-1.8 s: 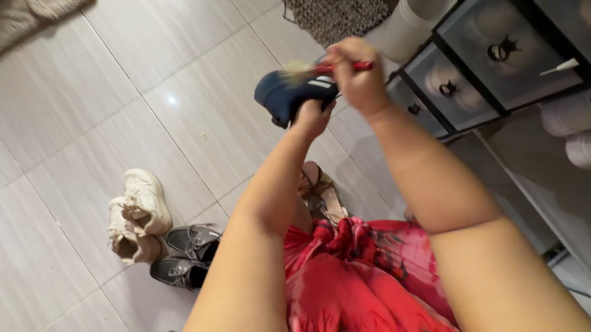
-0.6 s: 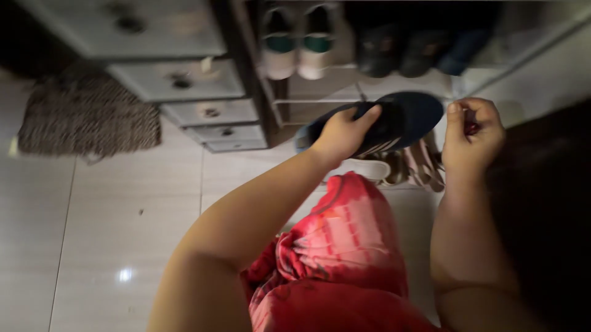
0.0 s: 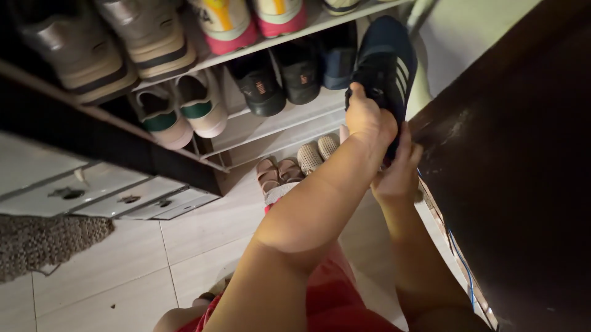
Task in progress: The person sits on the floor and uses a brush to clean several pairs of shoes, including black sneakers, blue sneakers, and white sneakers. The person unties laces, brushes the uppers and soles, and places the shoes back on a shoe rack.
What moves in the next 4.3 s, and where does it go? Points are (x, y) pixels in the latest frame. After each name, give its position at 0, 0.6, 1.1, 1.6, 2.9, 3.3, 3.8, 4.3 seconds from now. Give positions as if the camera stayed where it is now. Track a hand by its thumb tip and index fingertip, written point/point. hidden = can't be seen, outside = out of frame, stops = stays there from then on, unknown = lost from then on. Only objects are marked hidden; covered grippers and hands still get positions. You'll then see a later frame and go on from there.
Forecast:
red-handled brush: (386, 156) (406, 132) (415, 124) (421, 118) (420, 97) (396, 66) (417, 93) (160, 241)
navy blue sneaker with white stripes: (383, 78) (404, 72) (398, 80) (401, 84) (395, 77) (379, 65) (398, 81) hidden
navy blue sneaker: (338, 63) (338, 63) (338, 63) (338, 63) (361, 66) (346, 70) hidden hidden
black sneaker: (258, 85) (258, 85) (282, 84) (282, 90) (269, 93) (269, 93) (269, 93) hidden
left hand: (350, 84)/(366, 86) (386, 52)/(401, 52) (290, 99)/(272, 69) (280, 90)/(272, 63) (345, 70)/(347, 53) (340, 80)/(343, 66) (358, 108)/(376, 73) (160, 258)/(158, 246)
right hand: (363, 161)/(405, 125) (383, 141)/(408, 103) (388, 134)/(413, 105) (388, 127)/(417, 100) (390, 103)/(410, 81) (378, 82)/(396, 53) (394, 93)/(415, 72) (154, 236)/(160, 228)

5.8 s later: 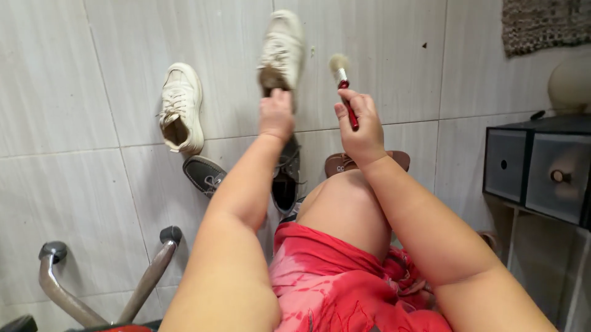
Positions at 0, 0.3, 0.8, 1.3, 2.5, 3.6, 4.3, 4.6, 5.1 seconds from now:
red-handled brush: (344, 89) (358, 76) (342, 82) (330, 86) outside hidden hidden hidden hidden
white lace-up sneaker: (182, 107) (182, 107) (182, 107) (209, 77) outside hidden hidden hidden hidden
white lace-up sneaker: (281, 53) (365, 69) (376, 88) (376, 88) (376, 88) hidden hidden hidden hidden
left hand: (284, 110)/(286, 98) (357, 110)/(356, 107) (235, 105)/(219, 100) (221, 119)/(221, 112) (388, 28)/(404, 29) unknown
right hand: (337, 105)/(339, 92) (345, 99)/(350, 86) (335, 105)/(338, 91) (324, 107)/(326, 94) outside unknown

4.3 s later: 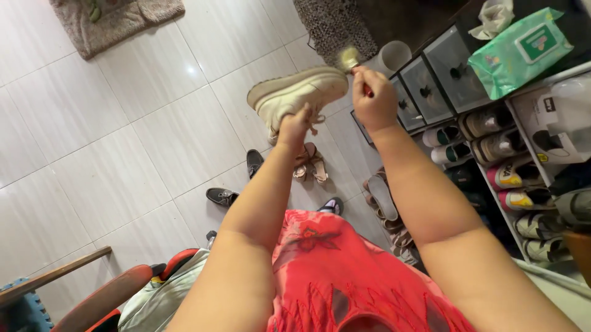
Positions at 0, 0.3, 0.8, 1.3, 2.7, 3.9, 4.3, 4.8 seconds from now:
red-handled brush: (357, 72) (334, 74) (286, 101) (332, 82) (333, 87) (349, 93) (355, 92) (353, 114)
white lace-up sneaker: (295, 96) (285, 100) (273, 109) (284, 106) (289, 101) (338, 99) (350, 93) (348, 96)
left hand: (307, 105)/(313, 108) (301, 110)/(304, 113) (296, 118)/(297, 121) (298, 118)/(294, 115) (252, 110)/(280, 104) (290, 119)/(301, 109) (296, 113)/(306, 104) (298, 116)/(308, 106)
right hand: (349, 77)/(339, 79) (325, 76)/(317, 82) (310, 87)/(303, 95) (324, 79)/(315, 84) (329, 106)/(328, 114) (366, 102)/(356, 98) (371, 108)/(361, 102) (366, 124)/(354, 119)

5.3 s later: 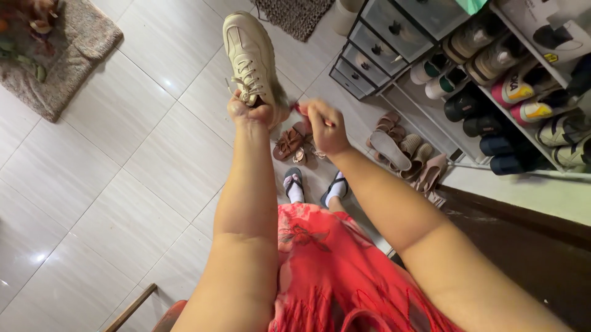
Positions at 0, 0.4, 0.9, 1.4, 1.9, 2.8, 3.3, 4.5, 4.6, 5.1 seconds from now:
red-handled brush: (297, 108) (295, 101) (303, 81) (286, 64) (278, 103) (265, 76) (282, 73) (320, 72) (290, 103) (308, 108)
white lace-up sneaker: (252, 65) (250, 55) (250, 62) (239, 64) (229, 59) (266, 91) (267, 96) (276, 95) (278, 92) (289, 92)
left hand: (240, 87)/(247, 69) (240, 83)/(247, 67) (238, 91)/(245, 75) (225, 87)/(229, 72) (219, 85)/(223, 65) (287, 115)/(285, 109) (287, 124)/(282, 111) (264, 96)/(273, 94) (262, 98)/(274, 92) (264, 105)/(276, 99)
right hand: (310, 103)/(300, 106) (312, 89)/(299, 95) (314, 72)/(303, 85) (312, 80)/(300, 80) (295, 113)/(288, 111) (279, 65)/(272, 68) (292, 55)/(285, 64) (314, 82)/(310, 84) (310, 96)/(305, 99) (325, 103)/(320, 106)

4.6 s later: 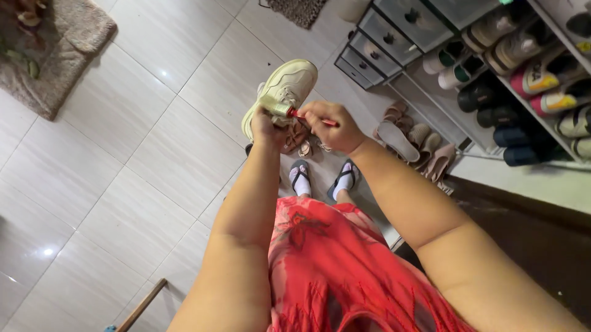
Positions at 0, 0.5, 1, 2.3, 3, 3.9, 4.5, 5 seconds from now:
red-handled brush: (295, 113) (315, 118) (344, 136) hidden hidden (321, 96) (320, 89) (318, 74)
white lace-up sneaker: (281, 95) (292, 96) (301, 99) (465, 97) (454, 83) hidden hidden hidden
white lace-up sneaker: (262, 94) (262, 94) (262, 94) (262, 94) (262, 94) (262, 94) (297, 88) (309, 52)
left hand: (264, 102)/(277, 95) (267, 110)/(279, 102) (285, 114)/(295, 102) (461, 105)/(457, 103) (416, 103)/(412, 100) (284, 107)/(281, 104) (290, 102)/(292, 97) (304, 105)/(303, 99)
right hand: (317, 105)/(312, 108) (333, 113)/(328, 116) (352, 136)/(345, 137) (457, 109)/(458, 112) (466, 85)/(473, 85) (332, 90)/(326, 93) (315, 92)/(318, 94) (310, 78)/(313, 75)

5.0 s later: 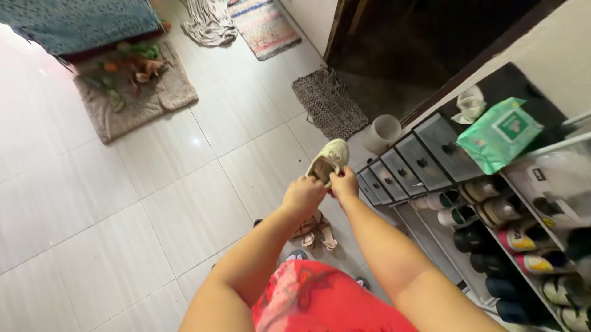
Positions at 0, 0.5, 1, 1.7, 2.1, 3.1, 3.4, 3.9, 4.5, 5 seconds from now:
red-handled brush: (340, 173) (353, 154) (349, 155) (355, 177) (349, 176) (356, 170) (365, 151) (354, 171) (361, 164) (339, 159)
white lace-up sneaker: (328, 161) (344, 124) (333, 124) (310, 127) (313, 137) (315, 142) (309, 141) (321, 140) (308, 157) (290, 162)
left hand: (320, 197)/(320, 191) (332, 159)/(331, 156) (317, 146)/(327, 142) (273, 144)/(306, 136) (278, 137)/(312, 136) (273, 147)/(309, 142) (272, 148)/(305, 143) (291, 146)/(317, 145) (343, 179)/(342, 180) (331, 181)/(329, 183)
right hand: (331, 174)/(334, 173) (335, 160)/(345, 157) (331, 166)/(338, 165) (358, 160)/(350, 164) (352, 178)/(346, 169) (360, 182)/(355, 172) (373, 161)/(366, 153) (367, 177)/(357, 171) (364, 163)/(354, 164) (346, 158)/(337, 160)

